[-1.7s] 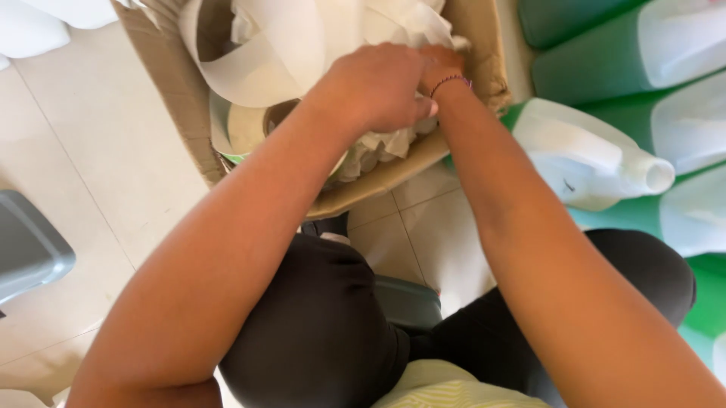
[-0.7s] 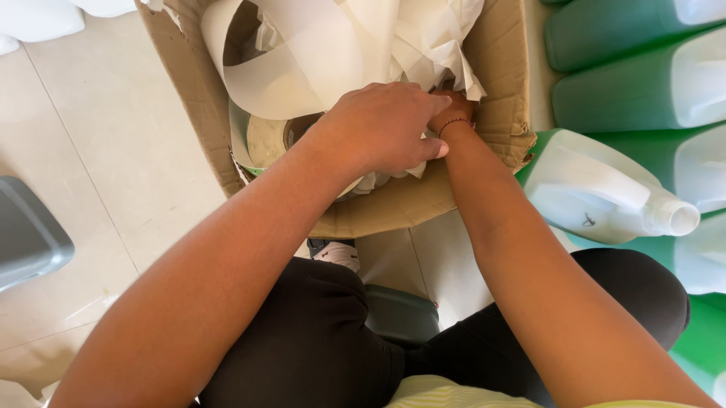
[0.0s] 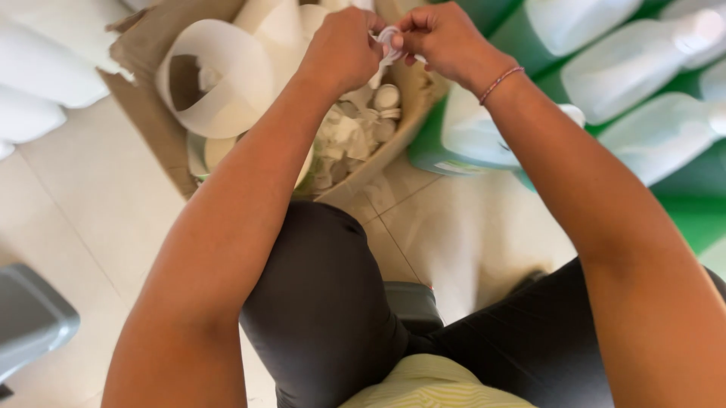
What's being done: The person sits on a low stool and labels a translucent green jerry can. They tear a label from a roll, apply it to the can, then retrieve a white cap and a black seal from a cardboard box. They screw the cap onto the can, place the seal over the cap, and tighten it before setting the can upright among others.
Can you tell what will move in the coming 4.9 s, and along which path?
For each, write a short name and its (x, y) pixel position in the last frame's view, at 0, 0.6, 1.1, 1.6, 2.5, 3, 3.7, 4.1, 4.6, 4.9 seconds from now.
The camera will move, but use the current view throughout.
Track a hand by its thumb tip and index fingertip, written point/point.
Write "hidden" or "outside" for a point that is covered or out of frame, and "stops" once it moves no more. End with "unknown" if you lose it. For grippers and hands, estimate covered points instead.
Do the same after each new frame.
small white plastic seal insert: (388, 42) (559, 84) (557, 96) (561, 112) (560, 98) (559, 91) hidden hidden hidden hidden
left hand: (385, 45)/(381, 39) (552, 80)/(551, 73) (547, 95)/(545, 87) (551, 104)/(558, 96) (553, 94)/(556, 94) (542, 89)/(545, 81) (529, 82)/(540, 75) (534, 82)/(541, 79) (535, 89)/(540, 79) (532, 93)/(537, 77)
right hand: (392, 38)/(394, 45) (567, 90)/(574, 87) (564, 103)/(574, 101) (569, 111)/(578, 111) (558, 118)/(576, 103) (555, 106)/(573, 90) (545, 103)/(559, 78) (543, 105)/(555, 83) (539, 100)/(552, 81) (536, 99)/(550, 80)

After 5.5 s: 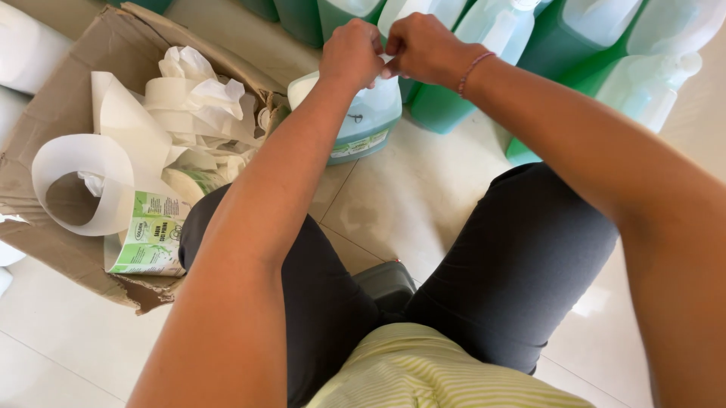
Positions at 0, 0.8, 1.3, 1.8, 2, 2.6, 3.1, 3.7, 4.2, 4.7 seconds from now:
small white plastic seal insert: (386, 60) (409, 72) hidden hidden hidden hidden hidden (382, 73) (316, 69) (237, 95)
left hand: (380, 69)/(376, 59) (392, 64)/(396, 65) (391, 75)/(389, 76) (398, 74)/(385, 66) (378, 73)/(387, 68) (392, 84)/(386, 70) (384, 80)/(374, 66) (379, 77)/(383, 67) (313, 67)/(314, 59) (229, 94)/(232, 79)
right hand: (390, 72)/(396, 58) (415, 72)/(430, 84) (411, 82)/(421, 92) (417, 80)/(415, 80) (409, 88)/(426, 90) (422, 80)/(418, 80) (394, 78)/(407, 75) (391, 94)/(408, 84) (342, 52)/(361, 59) (354, 43)/(347, 46)

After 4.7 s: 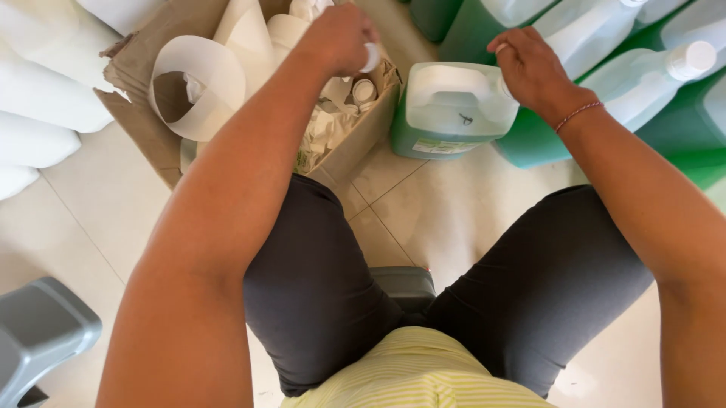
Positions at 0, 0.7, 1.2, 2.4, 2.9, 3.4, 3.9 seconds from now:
translucent jerry can of green liquid: (451, 111) (451, 111) (451, 111) (452, 115) (450, 114) (446, 123) (440, 148)
white screw cap: hidden (502, 78) (513, 72) (506, 77) (492, 68) (483, 75) (468, 82)
left hand: (364, 53)/(372, 41) (431, 86)/(442, 60) (430, 93)/(446, 73) (433, 89)/(456, 70) (450, 100)/(460, 74) (448, 102)/(454, 81) (455, 125)/(440, 82)
right hand: (503, 49)/(493, 49) (501, 87)/(498, 65) (495, 78)/(515, 58) (494, 91)/(503, 59) (478, 80)/(504, 55) (467, 82)/(505, 66) (462, 83)/(493, 83)

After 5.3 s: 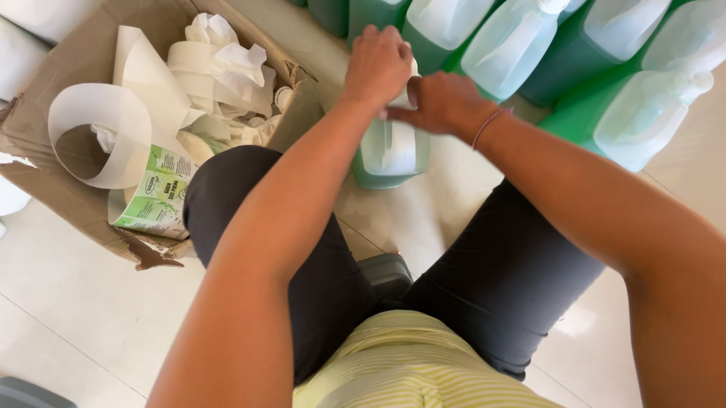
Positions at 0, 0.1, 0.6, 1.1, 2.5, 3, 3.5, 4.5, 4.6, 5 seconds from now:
white screw cap: (411, 68) (411, 70) (415, 79) (418, 89) (388, 72) (392, 74) (383, 78) (374, 79) stops
left hand: (404, 44)/(397, 44) (419, 58)/(404, 64) (419, 85)/(423, 89) (430, 83)/(423, 63) (376, 101)/(387, 63) (374, 104)/(383, 69) (371, 108)/(374, 70) (378, 110)/(380, 84) (378, 110)/(370, 93) (376, 117)/(372, 82)
right hand: (385, 118)/(420, 99) (381, 135)/(417, 102) (380, 149)/(413, 121) (380, 141)/(408, 141) (387, 89)/(375, 57) (389, 93)/(393, 64) (373, 89)/(397, 60) (373, 77)/(398, 68) (373, 76)/(397, 69) (368, 74)/(392, 68)

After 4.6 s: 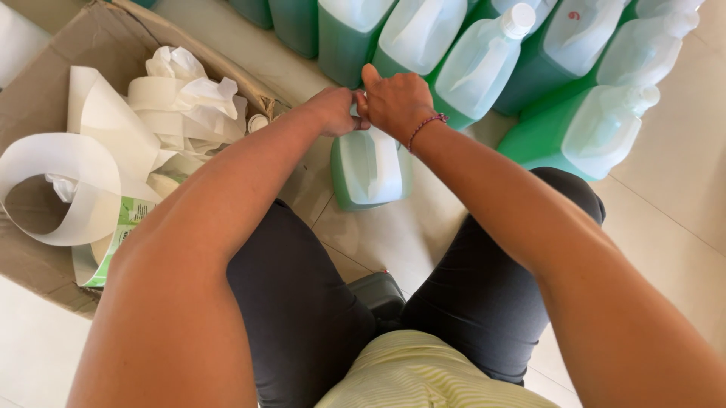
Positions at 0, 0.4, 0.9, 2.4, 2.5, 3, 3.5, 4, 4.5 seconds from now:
translucent jerry can of green liquid: (371, 161) (371, 161) (372, 163) (369, 165) (367, 162) (410, 174) (466, 148) (481, 155) (506, 132)
white screw cap: (361, 100) (357, 101) (363, 101) (355, 108) (354, 107) (441, 139) (503, 112) (522, 125) (551, 90)
left hand: (367, 129)/(359, 112) (366, 136)/(360, 101) (370, 149)/(370, 108) (368, 137)/(368, 147) (386, 146)/(374, 155) (443, 195)/(422, 180) (486, 166)/(469, 154) (492, 165)/(482, 154) (529, 137)/(514, 132)
right hand: (361, 97)/(383, 90) (356, 96)/(379, 89) (353, 103)/(376, 92) (342, 111)/(363, 94) (343, 116)/(361, 96) (425, 155)/(452, 131) (489, 119)/(518, 111) (510, 102)/(526, 108) (561, 132)/(554, 142)

